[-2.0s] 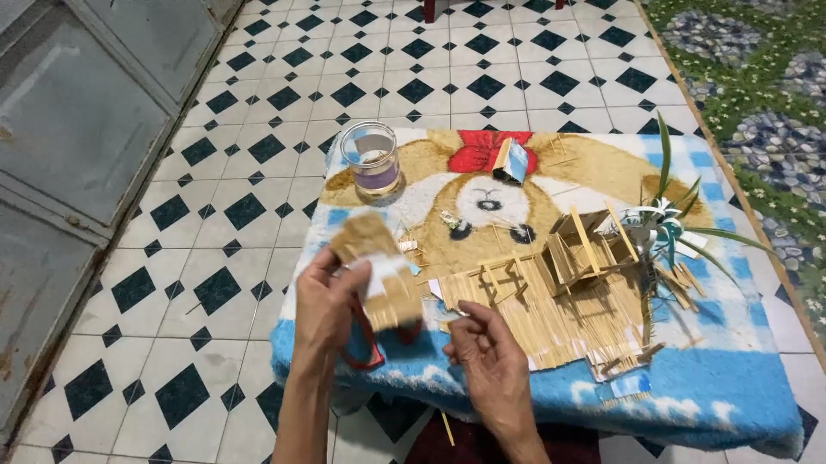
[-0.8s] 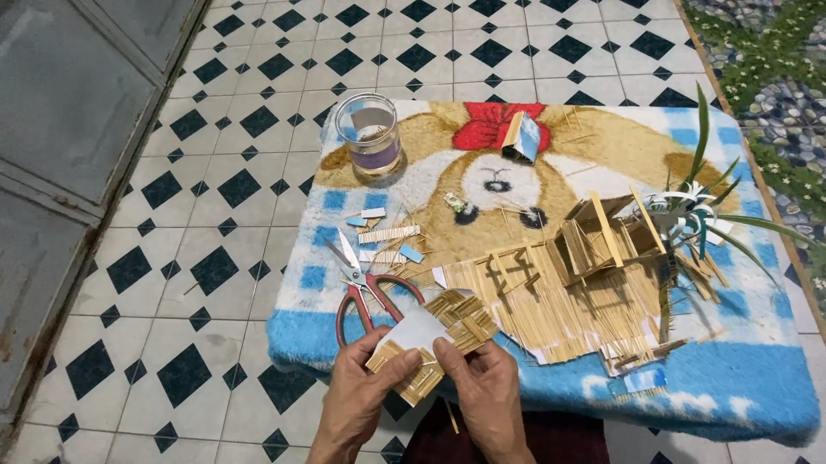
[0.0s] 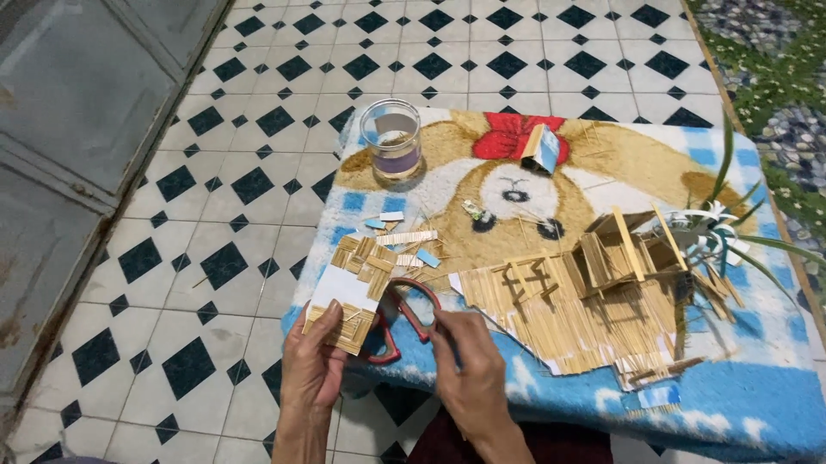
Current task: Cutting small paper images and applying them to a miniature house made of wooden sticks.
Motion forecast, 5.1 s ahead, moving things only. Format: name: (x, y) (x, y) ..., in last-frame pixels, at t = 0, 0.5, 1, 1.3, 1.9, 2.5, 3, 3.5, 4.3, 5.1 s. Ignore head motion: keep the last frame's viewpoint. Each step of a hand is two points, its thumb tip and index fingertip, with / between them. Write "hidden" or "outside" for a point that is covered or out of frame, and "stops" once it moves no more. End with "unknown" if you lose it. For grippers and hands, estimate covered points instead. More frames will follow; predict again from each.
paper card covered with wooden sticks: (348, 293) (331, 289) (324, 281) (368, 277) (385, 272) (385, 277) (396, 284) (397, 286) (405, 296) (334, 277)
red-handled scissors: (398, 313) (382, 294) (425, 282) (462, 337) (468, 390) (461, 394) (447, 381) (445, 372) (444, 367) (439, 346)
left hand: (336, 305)/(329, 284) (334, 319)/(316, 284) (327, 307)/(311, 282) (366, 301)/(350, 274) (372, 298)/(358, 273) (377, 311)/(355, 277) (387, 317)/(366, 282) (390, 326)/(368, 285) (393, 324)/(373, 289) (328, 306)/(304, 282)
right hand: (433, 336)/(434, 315) (379, 333)/(398, 299) (442, 325)/(440, 309) (491, 380)/(456, 348) (472, 415)/(483, 390) (467, 433)/(466, 414) (452, 427)/(454, 402) (450, 422)/(454, 394) (450, 419)/(454, 393) (452, 380)/(453, 373)

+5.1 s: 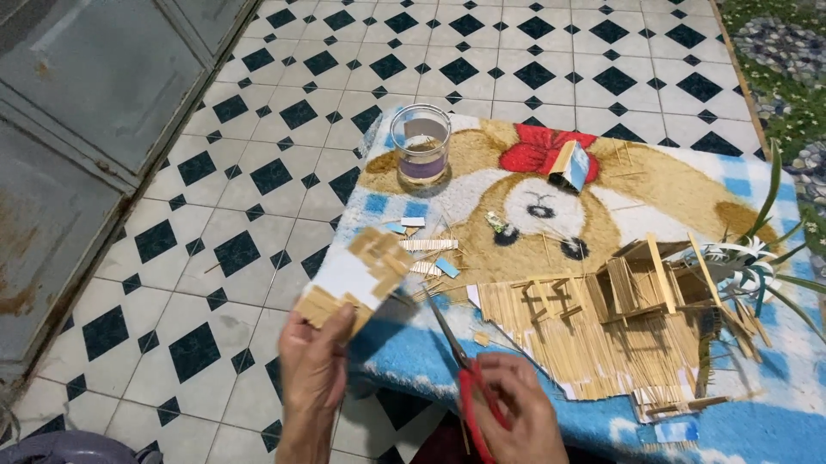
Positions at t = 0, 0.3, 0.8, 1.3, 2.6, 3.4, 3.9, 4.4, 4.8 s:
paper card covered with wooden sticks: (354, 281) (349, 269) (477, 249) (527, 320) (567, 300) (559, 296) (398, 249) (405, 247) (416, 226)
red-handled scissors: (466, 369) (417, 319) stops
left hand: (346, 311)/(322, 283) (344, 297)/(322, 267) (450, 265)/(463, 251) (447, 317)/(498, 301) (512, 316)/(518, 294) (497, 319)/(502, 293) (362, 272)/(351, 262) (371, 273)/(364, 269) (381, 247)/(382, 240)
right hand: (465, 396)/(466, 389) (416, 330)/(423, 312) (506, 341)/(500, 321) (575, 336)/(573, 352) (610, 326)/(590, 325) (608, 322)/(597, 322) (535, 347)/(546, 333) (495, 345)/(504, 325) (467, 316)/(506, 288)

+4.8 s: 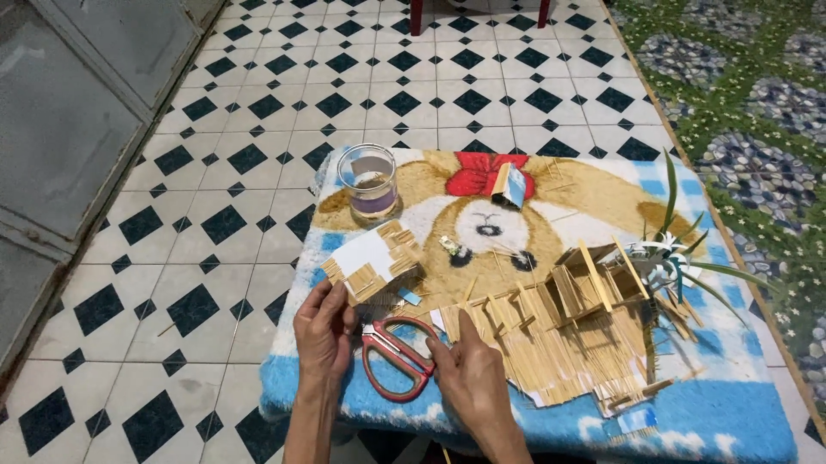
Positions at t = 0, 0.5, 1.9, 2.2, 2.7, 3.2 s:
paper card covered with wooden sticks: (373, 260) (370, 269) (369, 293) stops
left hand: (341, 286)/(341, 278) (328, 292)/(325, 279) (326, 293)/(318, 265) stops
right hand: (431, 342)/(466, 308) (417, 320)/(466, 291) (418, 317)/(442, 284) (467, 364)/(482, 324) (454, 384)/(469, 336) (383, 377)/(397, 341)

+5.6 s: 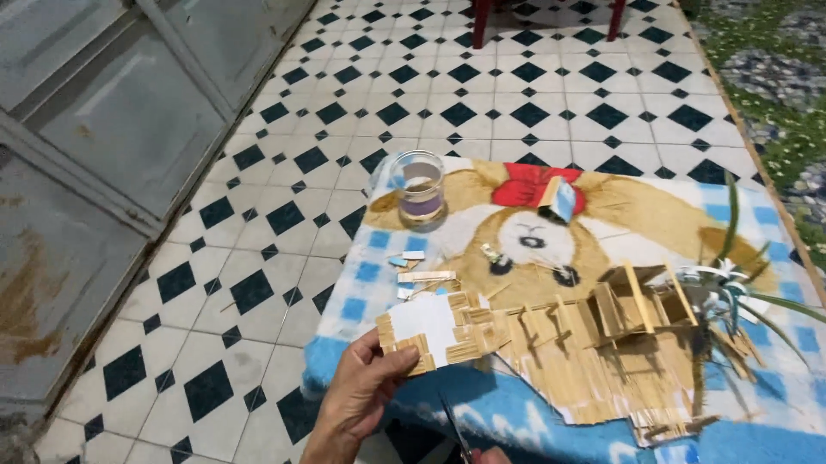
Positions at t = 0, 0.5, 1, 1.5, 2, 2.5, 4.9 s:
paper card covered with wooden sticks: (436, 331) (425, 357) (419, 351) (415, 337) (403, 334) (395, 341) (534, 271)
red-handled scissors: hidden (454, 430) (440, 412) (447, 394) (433, 374) (424, 354) (395, 335)
left hand: (416, 351)/(413, 323) (408, 377)/(403, 347) (404, 371)/(396, 345) (410, 354)/(404, 338) (400, 347)/(393, 332) (401, 350)/(399, 337) (526, 281)/(520, 235)

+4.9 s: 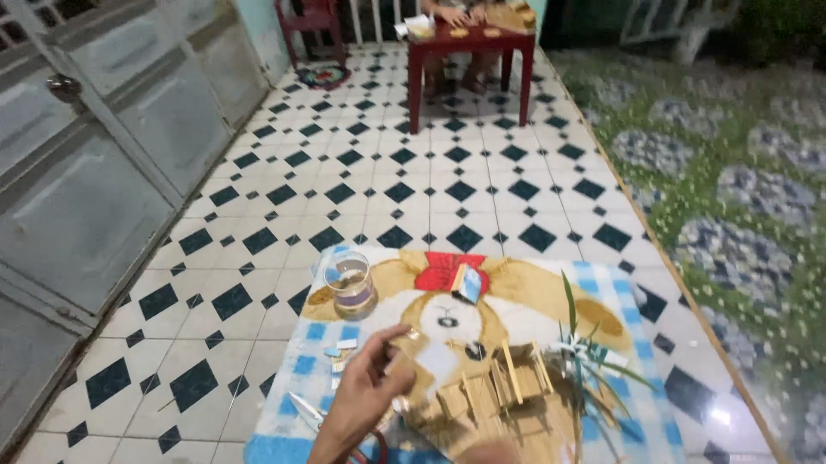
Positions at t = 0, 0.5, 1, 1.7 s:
paper card covered with wooden sticks: (423, 363) (443, 426) (436, 433) (452, 393)
left hand: (415, 373)/(415, 334) (427, 405)/(435, 374) (416, 418)/(422, 414) (437, 369)/(444, 369)
right hand: (489, 439)/(493, 455) (471, 426)/(473, 425) (490, 436)/(468, 431) (459, 417)/(455, 431)

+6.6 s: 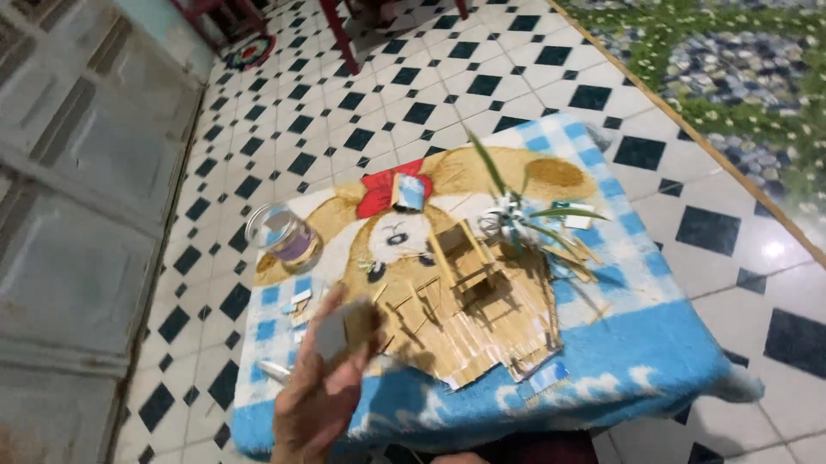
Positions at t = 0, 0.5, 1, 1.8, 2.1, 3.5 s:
paper card covered with wooden sticks: (343, 330) (399, 442) (401, 429) (391, 432) (392, 430) (315, 431)
left hand: (317, 355)/(344, 291) (359, 430)/(415, 422) (393, 454)/(402, 410) (383, 459)/(378, 402) (382, 454)/(378, 402) (309, 431)/(319, 407)

